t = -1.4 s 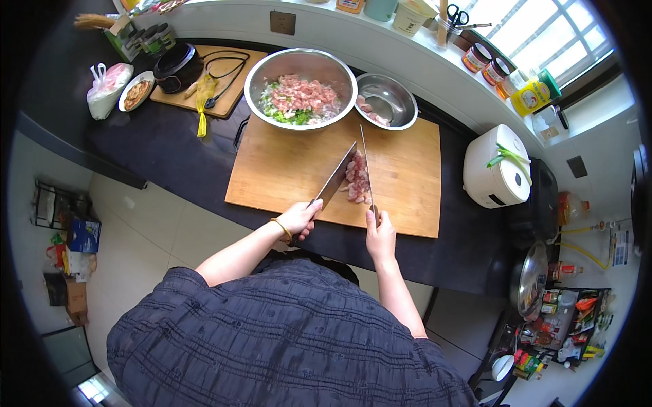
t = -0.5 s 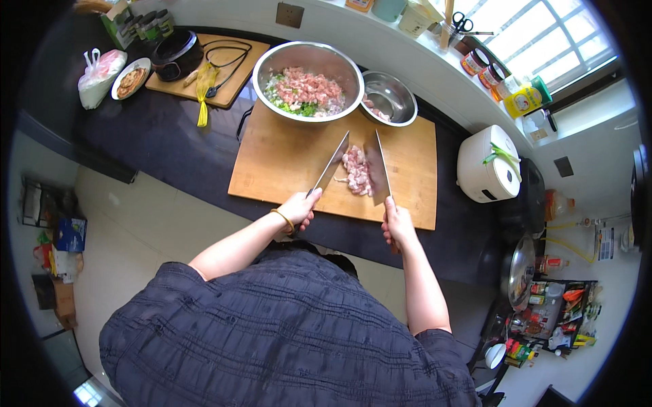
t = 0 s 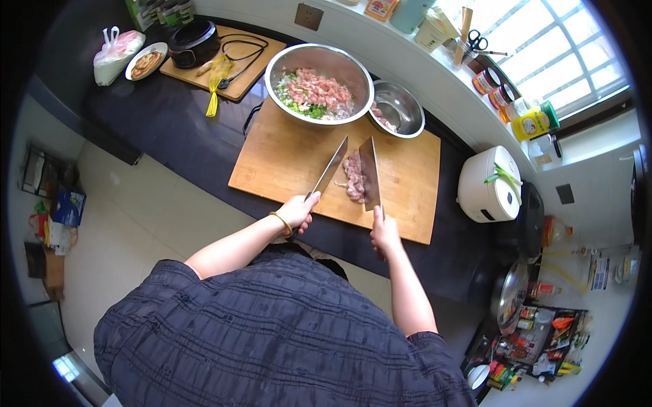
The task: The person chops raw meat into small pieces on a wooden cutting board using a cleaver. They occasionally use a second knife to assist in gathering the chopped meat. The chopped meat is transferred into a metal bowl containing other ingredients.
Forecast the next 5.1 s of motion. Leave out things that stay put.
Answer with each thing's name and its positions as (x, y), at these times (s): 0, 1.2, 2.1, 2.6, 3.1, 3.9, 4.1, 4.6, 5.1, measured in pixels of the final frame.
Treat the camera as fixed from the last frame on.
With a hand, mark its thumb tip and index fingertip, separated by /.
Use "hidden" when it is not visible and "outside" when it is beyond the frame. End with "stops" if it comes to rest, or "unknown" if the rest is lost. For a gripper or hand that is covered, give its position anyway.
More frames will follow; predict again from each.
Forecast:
black-handled cleaver: (331, 167) (328, 175) (328, 175) (328, 175) (329, 174) (318, 167) (310, 169) (328, 173) hidden
wooden-handled cleaver: (370, 175) (372, 174) (381, 174) (390, 158) (389, 160) (365, 209) (355, 210) (396, 179) (404, 163)
left hand: (319, 192)/(311, 210) (323, 201)/(320, 220) unknown
right hand: (380, 204)/(377, 223) (390, 202)/(393, 221) (398, 199)/(404, 217) (412, 197)/(410, 216) (406, 194)/(410, 212) (392, 240)/(402, 242) (381, 239)/(396, 237) (415, 202)/(409, 222) (421, 197)/(419, 216)

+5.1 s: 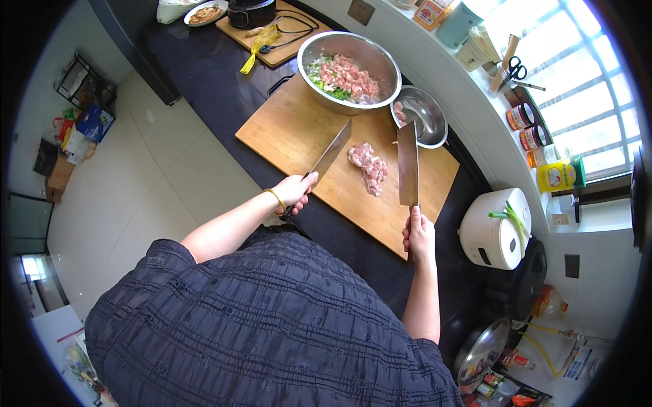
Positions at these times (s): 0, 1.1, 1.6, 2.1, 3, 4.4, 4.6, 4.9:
wooden-handled cleaver: (409, 166) (386, 169) (381, 170) (389, 152) (374, 171) (348, 158) (362, 153) (361, 155)
right hand: (416, 206)/(409, 227) (398, 195)/(398, 215) (392, 202)/(394, 221) (395, 199)/(392, 219) (377, 205)/(371, 225) (334, 188)/(320, 205) stops

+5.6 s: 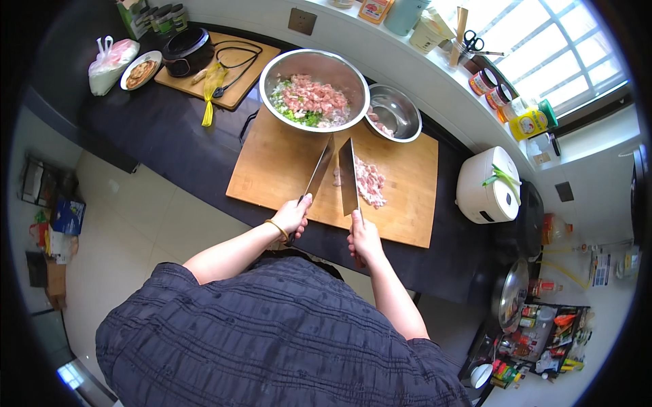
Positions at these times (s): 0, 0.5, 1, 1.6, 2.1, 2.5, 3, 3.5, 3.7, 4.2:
black-handled cleaver: (320, 169) (315, 173) (310, 176) (311, 175) (331, 174) (333, 162) (340, 173) (333, 178) (332, 174) (330, 170)
wooden-handled cleaver: (348, 177) (350, 186) (348, 184) (355, 181) (395, 195) (405, 200) (399, 201) (391, 173) (401, 165) (371, 187)
right hand: (355, 212)/(352, 233) (364, 220)/(367, 237) (365, 216)/(369, 233) (366, 222)/(372, 237) (405, 229)/(392, 247) (411, 236)/(398, 253) (403, 228)/(391, 246) (396, 209)/(391, 229) (406, 209)/(399, 228) (384, 217)/(384, 230)

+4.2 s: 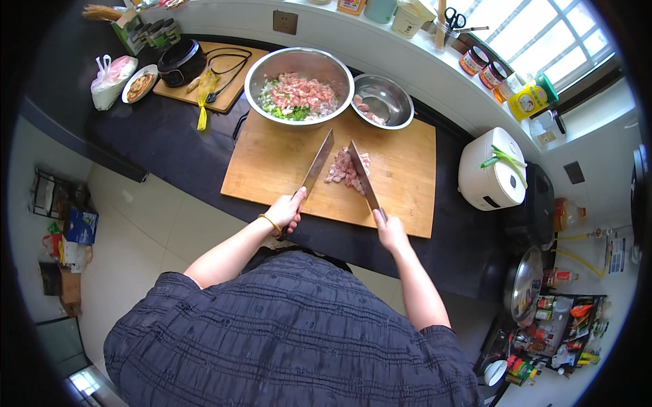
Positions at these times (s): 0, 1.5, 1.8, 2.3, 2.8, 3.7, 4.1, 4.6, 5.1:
black-handled cleaver: (318, 163) (313, 165) (313, 166) (302, 171) (295, 159) (290, 164) (295, 165) stops
wooden-handled cleaver: (363, 177) (369, 163) (366, 171) (360, 175) (354, 179) (342, 179) (356, 176) (365, 156) (371, 153)
left hand: (303, 188)/(298, 210) (303, 189)/(297, 212) (302, 189)/(297, 212) (283, 189)/(285, 214) (274, 174)/(272, 197) (278, 186)/(275, 207) (283, 187)/(279, 209) stops
right hand: (378, 207)/(380, 220) (389, 189)/(393, 210) (388, 198)/(394, 218) unknown

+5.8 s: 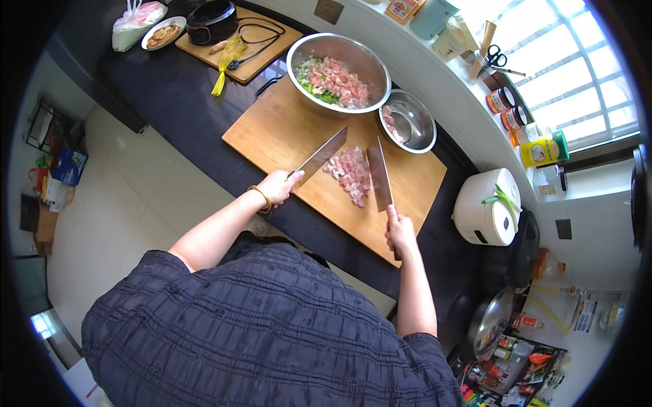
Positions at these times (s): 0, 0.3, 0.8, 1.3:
wooden-handled cleaver: (379, 175) (385, 181) (364, 180) (360, 174)
right hand: (390, 207)/(389, 228) (391, 216)/(383, 237) (360, 211)/(352, 229) (356, 204)/(347, 224)

